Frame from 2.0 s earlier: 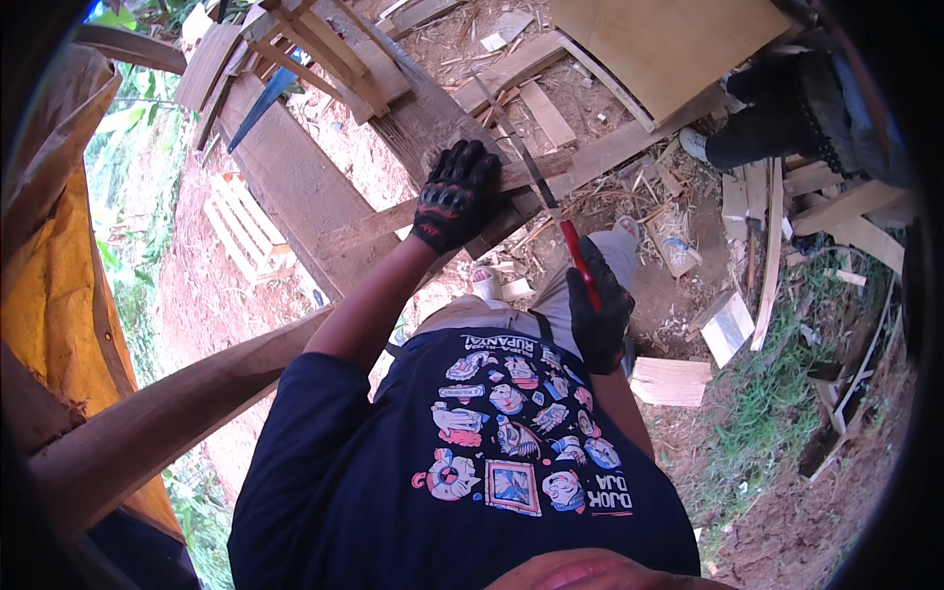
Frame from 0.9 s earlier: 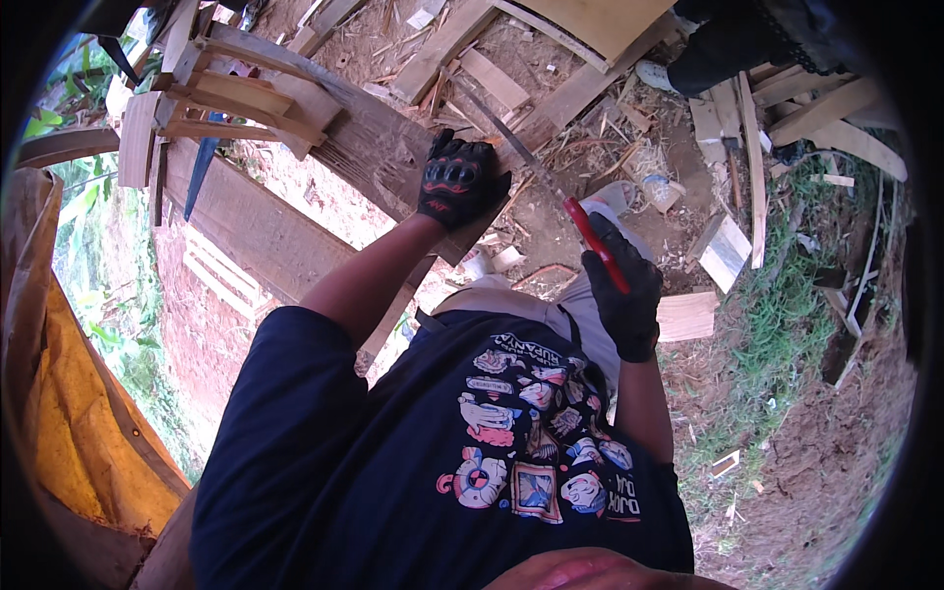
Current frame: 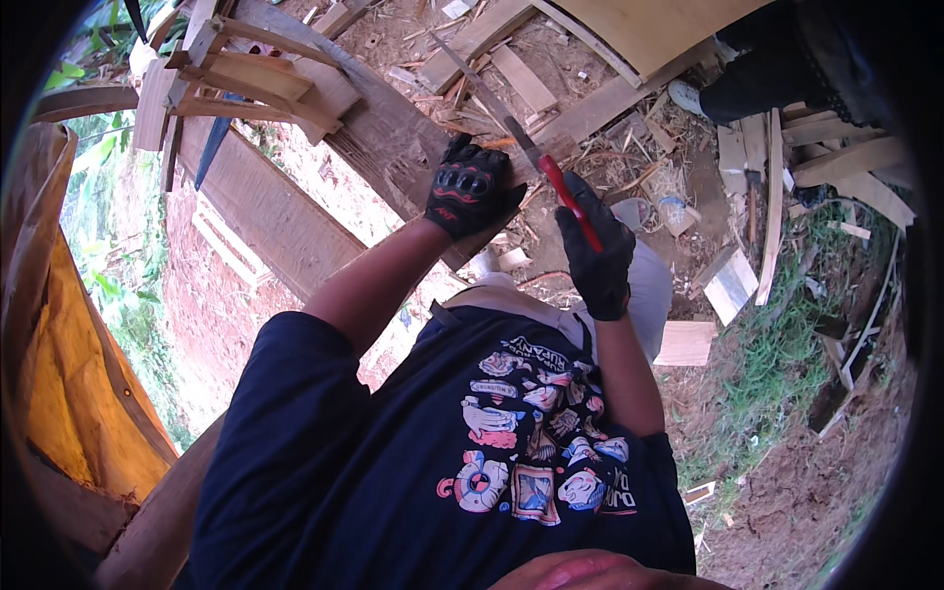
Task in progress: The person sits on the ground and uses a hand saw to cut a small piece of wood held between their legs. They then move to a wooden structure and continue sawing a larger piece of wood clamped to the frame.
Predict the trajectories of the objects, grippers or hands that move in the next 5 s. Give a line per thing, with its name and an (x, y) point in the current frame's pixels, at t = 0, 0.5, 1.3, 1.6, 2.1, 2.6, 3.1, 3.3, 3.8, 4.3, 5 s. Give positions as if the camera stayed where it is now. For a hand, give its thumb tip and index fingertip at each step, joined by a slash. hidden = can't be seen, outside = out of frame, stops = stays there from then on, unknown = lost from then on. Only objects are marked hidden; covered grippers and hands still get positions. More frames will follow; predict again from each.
red-handled hand saw: (529, 149) (549, 177) (561, 182) (517, 123) (522, 134) (578, 243) (521, 139) (548, 180) (507, 119) (553, 185) (557, 193)
right hand: (564, 214)/(572, 183) (585, 254)/(594, 220) (592, 268)/(604, 238) (554, 176)/(560, 145) (561, 193)/(566, 163) (609, 329)/(620, 300) (553, 198)/(555, 170) (588, 253)/(595, 218) (541, 168)/(541, 135) (589, 254)/(596, 222) (590, 262)/(597, 228)

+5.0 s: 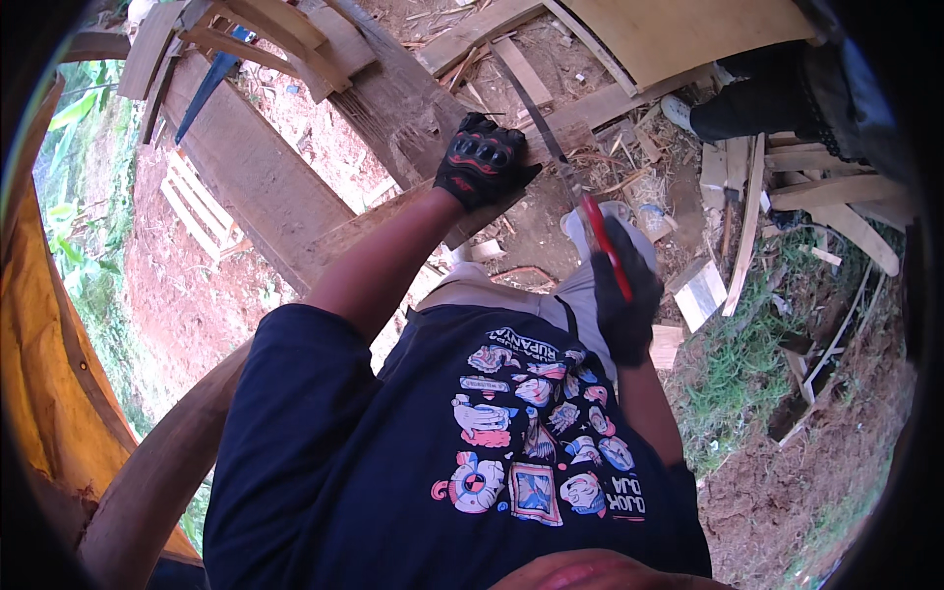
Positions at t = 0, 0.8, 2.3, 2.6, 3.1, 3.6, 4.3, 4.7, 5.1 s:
red-handled hand saw: (571, 178) (555, 136) (578, 200) (539, 85) (571, 175) (568, 197) (567, 194) (545, 92) (575, 208)
long thin wooden slat: (425, 193) (427, 188) (425, 178) stops
right hand: (597, 249)/(607, 217) (582, 199)/(592, 169) (595, 279)/(607, 247) (553, 147)/(568, 118) (582, 251)/(598, 224) (575, 276)/(592, 248) (577, 275)/(592, 247) (555, 155)/(572, 125) (586, 292)/(601, 263)

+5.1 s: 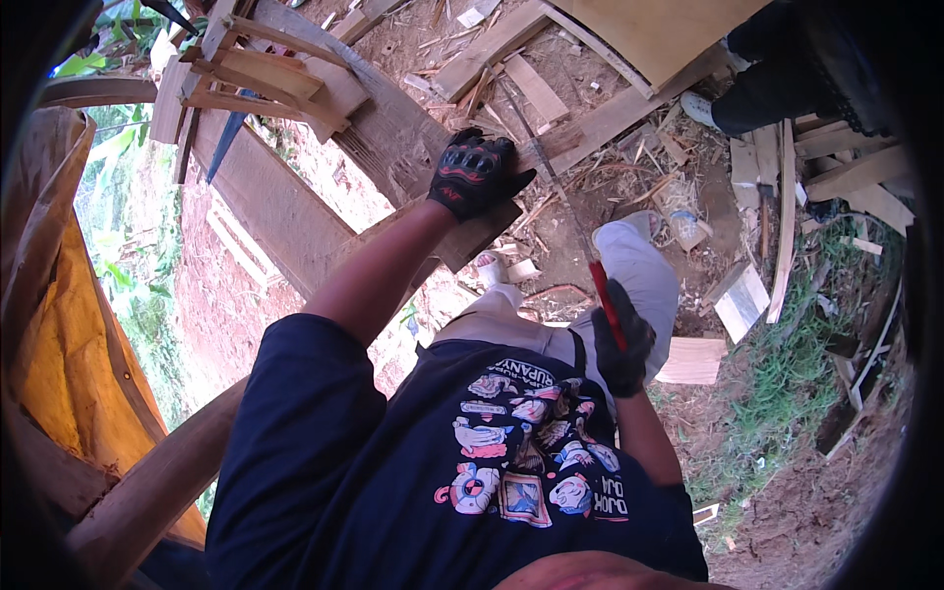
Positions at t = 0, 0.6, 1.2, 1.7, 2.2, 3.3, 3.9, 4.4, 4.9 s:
red-handled hand saw: (575, 221) (542, 150) (523, 120) (585, 219) (545, 157) (662, 218) (588, 229) (500, 158) (497, 148)
long thin wooden slat: (422, 204) (420, 206) (423, 201) (442, 206) (457, 213) (418, 211) (411, 223) stops
left hand: (528, 175)/(502, 170) (528, 172)/(502, 165) (530, 174)/(504, 165) (542, 174)/(518, 166) (548, 170)/(525, 167) (481, 193)/(482, 171) (472, 196)/(476, 175) (504, 190)/(494, 177) (505, 187)/(497, 173)
right hand: (592, 308)/(606, 277) (567, 229)/(578, 195) (553, 184)/(556, 149) (617, 309)/(633, 264) (590, 221)/(595, 176) (685, 336)/(716, 283) (610, 324)/(638, 277) (536, 236)/(537, 206) (526, 215)/(539, 180)

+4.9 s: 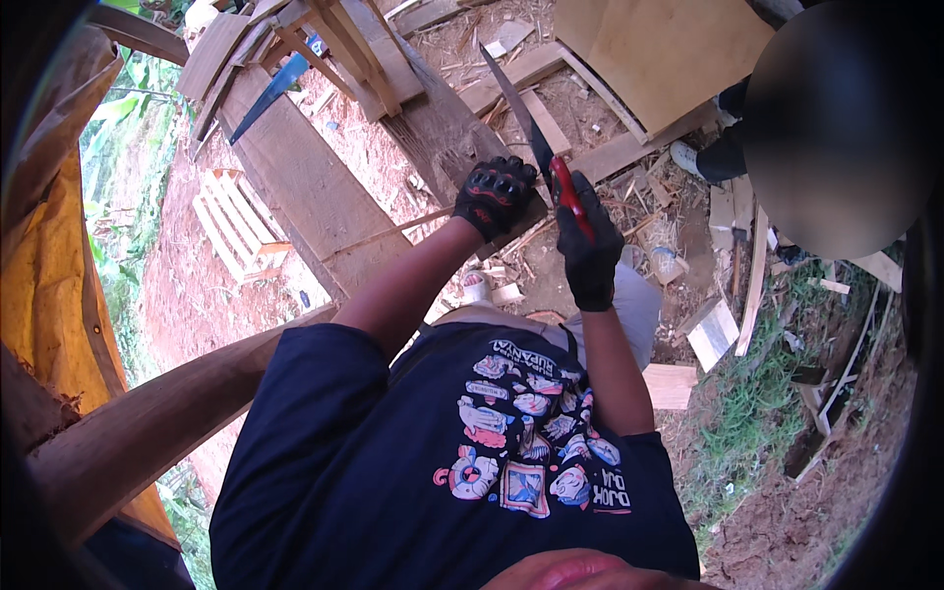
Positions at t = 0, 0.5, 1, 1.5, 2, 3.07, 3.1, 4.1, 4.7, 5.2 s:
red-handled hand saw: (543, 152) (543, 165) (579, 246) (585, 269) (640, 277) (592, 205) (587, 196) (554, 172) (597, 275) (633, 256)
long thin wooden slat: (445, 212) (449, 215) (447, 209) (447, 202) (449, 224) (459, 226) (458, 223) (455, 220) (450, 216) (445, 199)
left hand: (533, 193)/(525, 181) (539, 191)/(525, 180) (536, 188)/(523, 178) (538, 185)/(525, 174) (538, 202)/(529, 176) (541, 197)/(532, 173) (542, 196)/(532, 169) (546, 190)/(531, 184) (547, 185)/(525, 180) (538, 182)/(516, 153)
right hand: (560, 212)/(573, 184) (561, 228)/(574, 198) (588, 319)/(599, 296) (593, 351)/(603, 340) (635, 358)/(660, 327) (603, 280)/(623, 247) (600, 271)/(619, 239) (576, 235)/(586, 205) (620, 350)/(632, 318) (643, 341)/(662, 311)

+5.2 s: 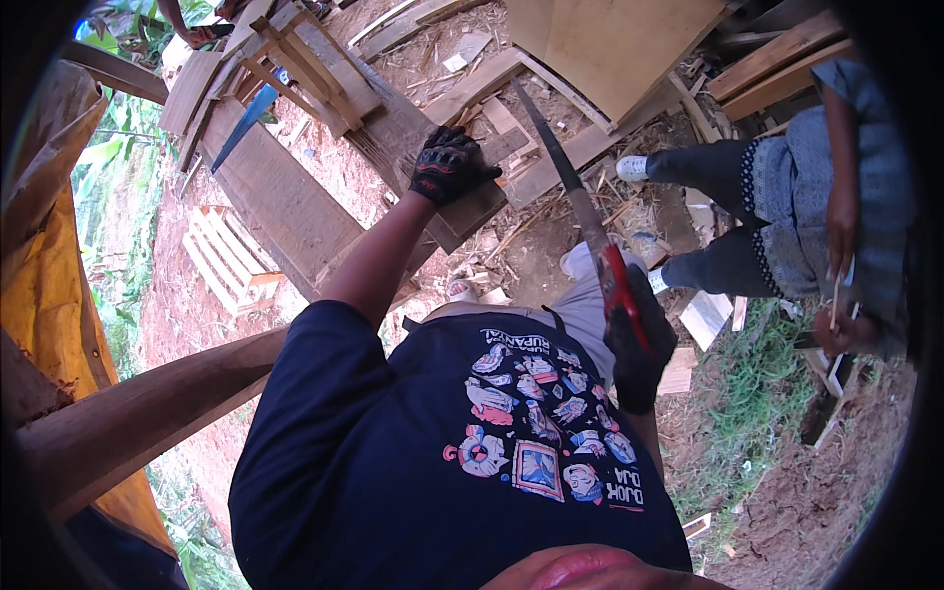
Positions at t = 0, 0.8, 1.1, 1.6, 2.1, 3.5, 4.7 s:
red-handled hand saw: (590, 224) (484, 131) (484, 134) (496, 149) (520, 178) (537, 200) (539, 205)
long thin wooden slat: (413, 204) (411, 221) (410, 221) (412, 219) (415, 217) (416, 232) (412, 225)
left hand: (498, 175)/(475, 153) (497, 178)/(478, 155) (498, 178)/(480, 156) (499, 181)/(482, 160) (500, 179)/(482, 163) (501, 197)/(490, 164) (505, 201)/(492, 181)
right hand: (613, 307)/(630, 274) (510, 167)/(514, 142) (512, 169)/(513, 144) (533, 186)/(528, 156) (554, 231)/(553, 197) (559, 261)/(571, 224) (564, 277)/(569, 254)

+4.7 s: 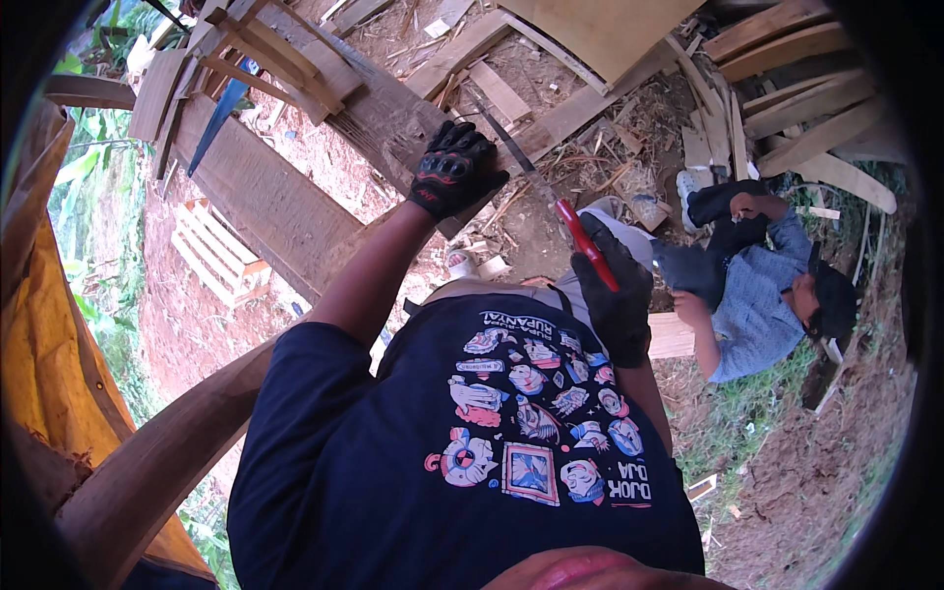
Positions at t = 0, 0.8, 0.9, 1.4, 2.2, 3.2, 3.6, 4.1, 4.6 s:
red-handled hand saw: (546, 189) (526, 161) (528, 159) (554, 156) (531, 141) (515, 113) (597, 223) (509, 106) (601, 235)
left hand: (504, 178)/(488, 157) (508, 184)/(499, 154) (507, 184)/(499, 155) (524, 184)/(507, 160) (523, 183)/(506, 165) (523, 182)/(506, 167) (526, 179)/(505, 166) stops
right hand: (575, 265)/(580, 241) (564, 218)/(563, 185) (561, 214)/(560, 181) (588, 218)/(588, 192) (557, 198)/(562, 165) (531, 148)/(534, 120) (636, 301)/(643, 258) (528, 146)/(528, 118) (642, 318)/(648, 277)

